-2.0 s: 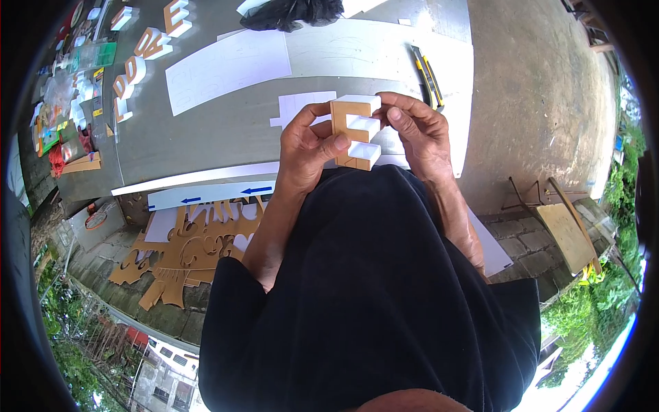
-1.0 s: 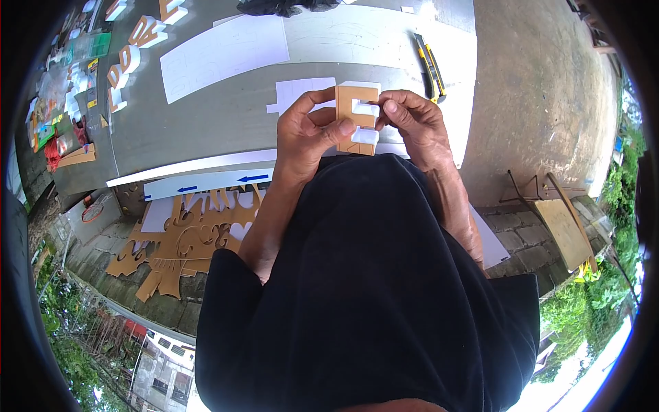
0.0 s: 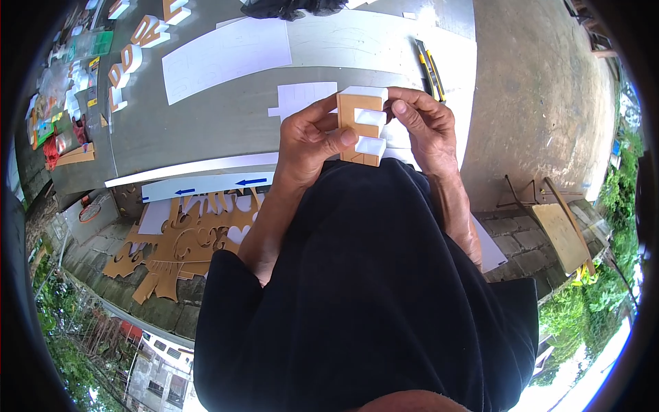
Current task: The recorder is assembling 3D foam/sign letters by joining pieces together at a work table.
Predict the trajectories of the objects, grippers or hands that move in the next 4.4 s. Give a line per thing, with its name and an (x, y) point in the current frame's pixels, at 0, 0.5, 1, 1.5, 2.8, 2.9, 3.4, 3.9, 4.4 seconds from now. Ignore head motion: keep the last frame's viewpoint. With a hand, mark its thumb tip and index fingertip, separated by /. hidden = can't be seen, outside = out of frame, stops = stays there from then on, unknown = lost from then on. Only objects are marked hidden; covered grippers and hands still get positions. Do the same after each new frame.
3D letter E with brown face and white sides: (361, 126) (362, 131) (375, 133) (372, 133) (353, 113) (355, 114) (356, 115) (352, 103) (377, 100)
left hand: (355, 135)/(350, 93) (356, 148)/(350, 95) (366, 166)/(357, 102) (364, 158)/(355, 100) (342, 111)/(343, 97) (344, 112)/(344, 99) (348, 113)/(346, 101) (338, 96)/(347, 95) (373, 86)/(371, 93)
right hand: (399, 106)/(387, 92) (396, 112)/(388, 101) (401, 122)/(397, 111) (401, 117)/(396, 109) (386, 111)/(376, 119) (383, 110)/(375, 119) (378, 117)/(373, 120) (373, 140)/(372, 120) (385, 132)/(381, 120)

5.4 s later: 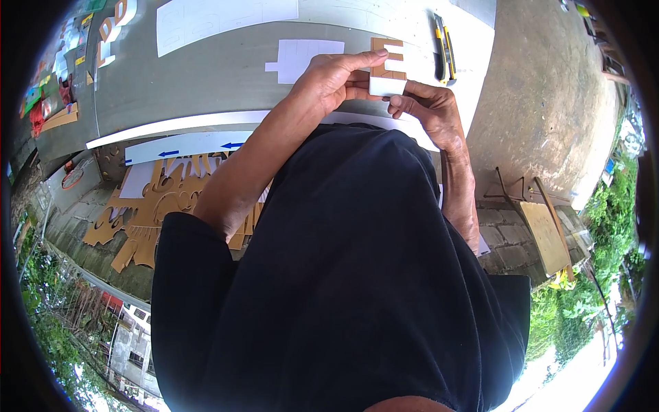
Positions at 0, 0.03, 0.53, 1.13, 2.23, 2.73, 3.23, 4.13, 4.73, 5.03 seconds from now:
3D letter E with brown face and white sides: (387, 68) (387, 68) (385, 68) (384, 69) (375, 67) (379, 65) (372, 67) (401, 79) (385, 91) (383, 92)
left hand: (384, 55)/(378, 63) (385, 54)/(379, 63) (382, 54)/(379, 62) (379, 56)/(379, 63) (370, 68)/(374, 41) (380, 82)/(370, 34) (371, 71)/(368, 49) (382, 73)/(372, 24) (350, 69)/(358, 48) (347, 69)/(356, 49)
right hand: (393, 100)/(388, 91) (393, 100)/(388, 91) (392, 101)/(389, 87) (392, 103)/(391, 90) (405, 106)/(400, 83) (387, 111)/(393, 80) (387, 106)/(389, 90) (419, 117)/(398, 92) (407, 134)/(388, 100) (402, 133)/(387, 100)

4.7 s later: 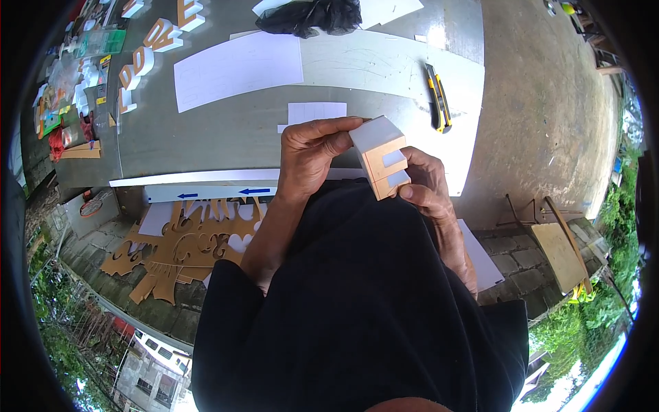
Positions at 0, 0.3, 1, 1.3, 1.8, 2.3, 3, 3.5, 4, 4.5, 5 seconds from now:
3D letter E with brown face and white sides: (381, 157) (379, 158) (364, 139) (364, 135) (366, 126) (393, 104) (394, 104) (388, 108) (375, 108) (364, 107) (332, 115)
left hand: (348, 140)/(354, 120) (346, 140)/(353, 122) (365, 155)/(341, 106) (363, 145)/(346, 108) (366, 137)/(353, 106) (392, 127)/(365, 85) (397, 125)/(363, 79) (391, 112)/(376, 101) (381, 106)/(369, 116) (357, 102)/(359, 113) (324, 115)/(330, 105)
right hand: (402, 193)/(385, 161) (398, 192)/(384, 161) (383, 175)/(382, 153) (382, 168)/(383, 150) (382, 156)/(379, 145) (403, 145)/(389, 121) (409, 143)/(390, 123) (406, 140)/(387, 126) (402, 132)/(386, 138) (384, 148)/(378, 143) (394, 127)/(385, 128)

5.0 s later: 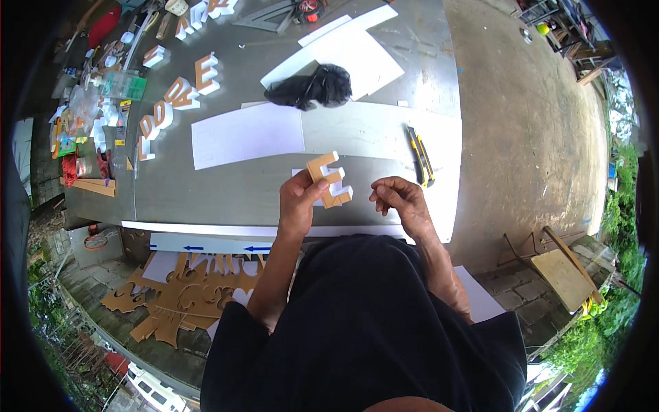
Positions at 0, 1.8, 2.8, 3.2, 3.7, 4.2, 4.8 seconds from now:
3D letter E with brown face and white sides: (328, 180) (290, 166) (332, 179) (340, 203) (333, 194) (334, 190) (329, 188)
yellow pencil: hidden hidden (373, 155) (368, 170) (395, 185) (380, 193) (372, 197)
left hand: (321, 181)/(327, 172) (286, 168)/(288, 160) (317, 183)/(331, 164) (326, 213)/(338, 182) (328, 207)/(331, 178) (329, 202)/(329, 174) (322, 199)/(325, 173)
right hand: (380, 188)/(374, 188) outside (366, 182)/(365, 158) (363, 205)/(361, 181) (390, 194)/(388, 176) (378, 201)/(379, 186) (374, 207)/(374, 192)

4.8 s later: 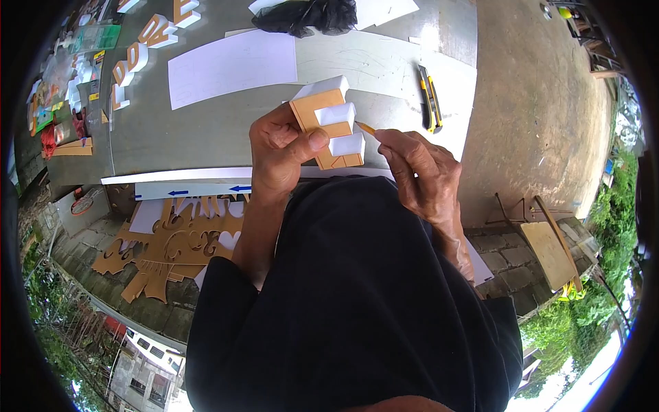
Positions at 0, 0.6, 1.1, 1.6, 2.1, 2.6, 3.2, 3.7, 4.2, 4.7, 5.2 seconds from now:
3D letter E with brown face and white sides: (327, 124) (328, 127) (325, 122) (328, 122) (313, 109) (312, 109) (289, 103) (220, 113) (170, 106) (179, 104) (183, 119)
yellow pencil: (381, 138) (379, 129) (377, 122) (376, 132) (390, 95) (382, 98) (381, 97) (322, 6) outside stops
left hand: (319, 137)/(323, 106) (321, 139)/(325, 106) (316, 137)/(319, 104) (323, 134)/(324, 106) (305, 121)/(308, 94) (306, 119)/(307, 94) (284, 111)/(286, 89) (213, 116)/(216, 100) (161, 111)/(174, 101) (164, 104)/(191, 106) (175, 117)/(189, 120)
right hand: (382, 150)/(384, 133) (384, 147)/(380, 129) (380, 140)/(380, 123) (379, 138)/(376, 125) (394, 97)/(389, 89) (383, 105)/(376, 98) (382, 98)/(382, 95) (325, 8)/(327, 6) outside unknown

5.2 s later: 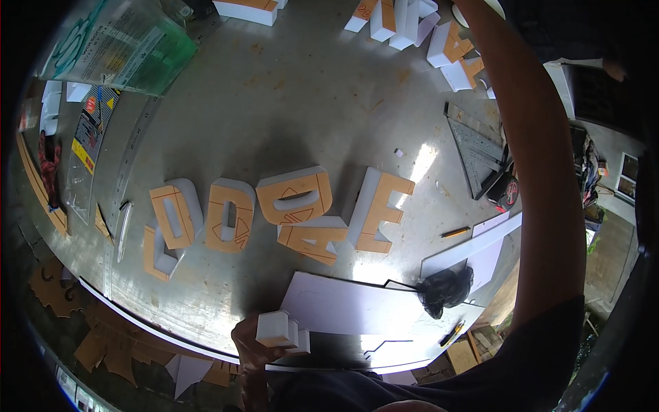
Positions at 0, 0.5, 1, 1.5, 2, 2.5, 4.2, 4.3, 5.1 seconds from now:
3D letter E with brown face and white sides: (282, 332) (281, 333) (275, 318) (374, 369) (418, 397) (427, 409) (426, 407) stops
thin metal needle file: hidden hidden hidden (457, 322) (467, 384) (453, 408) (448, 409) (450, 409) (453, 405)
left hand: (292, 348)/(274, 317) (294, 352)/(273, 317) (275, 337)/(267, 301) (370, 381)/(366, 352) (413, 406)/(421, 387) outside/(431, 399) outside/(430, 397) outside/(430, 398) outside/(425, 394)
right hand: outside outside (544, 210)/(530, 169) (456, 321)/(453, 315) (458, 386)/(460, 378) (443, 407)/(448, 406) (440, 404)/(445, 408) (440, 405)/(445, 409) (447, 402)/(452, 403)

